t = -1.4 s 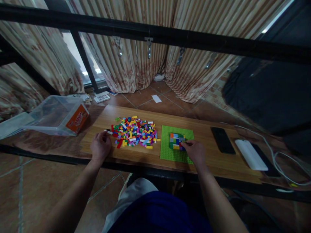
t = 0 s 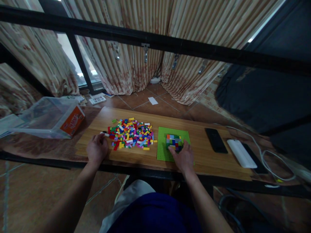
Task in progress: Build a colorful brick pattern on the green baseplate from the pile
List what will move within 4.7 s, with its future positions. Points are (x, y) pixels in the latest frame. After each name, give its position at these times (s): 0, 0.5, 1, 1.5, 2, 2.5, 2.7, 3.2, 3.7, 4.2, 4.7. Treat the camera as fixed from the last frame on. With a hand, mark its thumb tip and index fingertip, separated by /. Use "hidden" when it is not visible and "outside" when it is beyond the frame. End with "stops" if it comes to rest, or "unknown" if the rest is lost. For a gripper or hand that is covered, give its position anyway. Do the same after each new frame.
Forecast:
long yellow brick: (146, 149) (146, 149) (146, 149) (146, 149) (146, 149) (146, 150) (150, 151) (159, 153) (147, 149) hidden hidden
right hand: (170, 147)/(184, 140) (173, 148)/(184, 137) (179, 154)/(179, 137) (176, 152)/(173, 136) (151, 153)/(148, 149) (148, 152)/(147, 152) (152, 153)/(151, 153) (161, 154)/(158, 151) (151, 149)/(147, 147) (145, 146)/(140, 143) (146, 143)/(144, 144)

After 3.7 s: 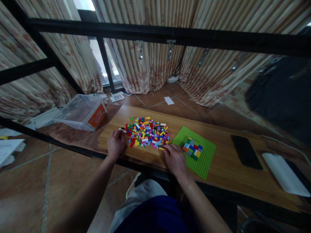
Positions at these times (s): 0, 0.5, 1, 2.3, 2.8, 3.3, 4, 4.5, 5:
small pale blue brick: hidden hidden hidden hidden (163, 142) (206, 155) (197, 146) (196, 146) (197, 144)
right hand: (166, 150)/(162, 147) (160, 146)/(155, 142) (161, 143)/(159, 143) (156, 137)/(154, 136) (158, 140)/(157, 139) (204, 155)/(207, 156) (201, 146)/(199, 145) (201, 145)/(198, 146) (210, 146)/(208, 144)

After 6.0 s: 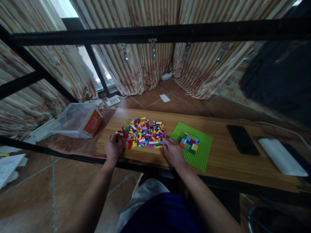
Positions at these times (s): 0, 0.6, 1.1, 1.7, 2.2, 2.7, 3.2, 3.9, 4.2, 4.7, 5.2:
long light blue brick: (163, 143) (203, 146) (164, 142) hidden hidden hidden hidden hidden hidden hidden hidden
long white brick: hidden hidden hidden hidden hidden (156, 134) (203, 146) (199, 144) (199, 145) (198, 144) (197, 143)
right hand: (165, 145)/(161, 143) (201, 148)/(202, 146) (168, 144)/(165, 143) (152, 142)/(150, 144) (153, 143)/(152, 143) (158, 136)/(157, 136) (203, 143)/(202, 144) (199, 142)/(199, 144) (199, 142)/(198, 144) (196, 141)/(199, 140) (198, 141)/(197, 140)

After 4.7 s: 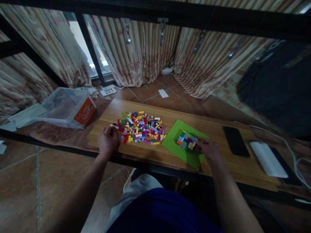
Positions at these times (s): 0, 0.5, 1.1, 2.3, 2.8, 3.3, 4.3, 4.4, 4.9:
green baseplate with brick structure: (187, 142) (186, 142) (193, 142) (186, 143) stops
long white brick: (195, 142) (194, 142) hidden hidden (195, 136) stops
light blue brick: hidden hidden hidden hidden (152, 128) (178, 139) (195, 142) (197, 141) (194, 142)
right hand: (194, 140)/(196, 138) (195, 140)/(195, 139) (200, 140)/(199, 136) (190, 137)/(188, 133) (155, 131)/(155, 131) (182, 143)/(181, 142) (200, 143)/(199, 144) (201, 144)/(200, 145) (199, 145)/(198, 145)

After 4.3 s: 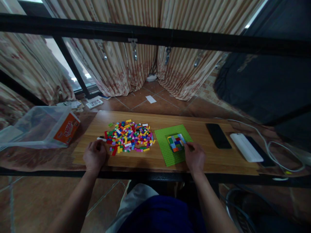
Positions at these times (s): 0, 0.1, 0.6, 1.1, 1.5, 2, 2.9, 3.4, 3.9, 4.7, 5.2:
right hand: (186, 143)/(186, 144) (187, 144)/(187, 145) (186, 146)/(186, 145) (186, 145)/(184, 144) (187, 146)/(184, 144) (190, 144)/(186, 142) (185, 143)/(185, 146) (184, 142)/(184, 146) (176, 146)/(174, 145) (150, 136)/(150, 134) (149, 136)/(148, 137)

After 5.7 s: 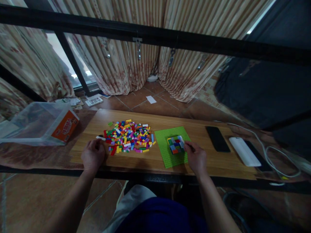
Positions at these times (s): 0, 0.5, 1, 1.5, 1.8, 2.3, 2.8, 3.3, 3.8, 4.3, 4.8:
right hand: (185, 145)/(183, 143) (187, 144)/(186, 142) (187, 144)/(187, 142) (187, 144)/(187, 142) (187, 144)/(187, 142) (185, 144)/(184, 144) (192, 147)/(191, 146) (158, 150)/(153, 149) (150, 146)/(146, 144) (134, 150)/(134, 152) (162, 151)/(160, 150)

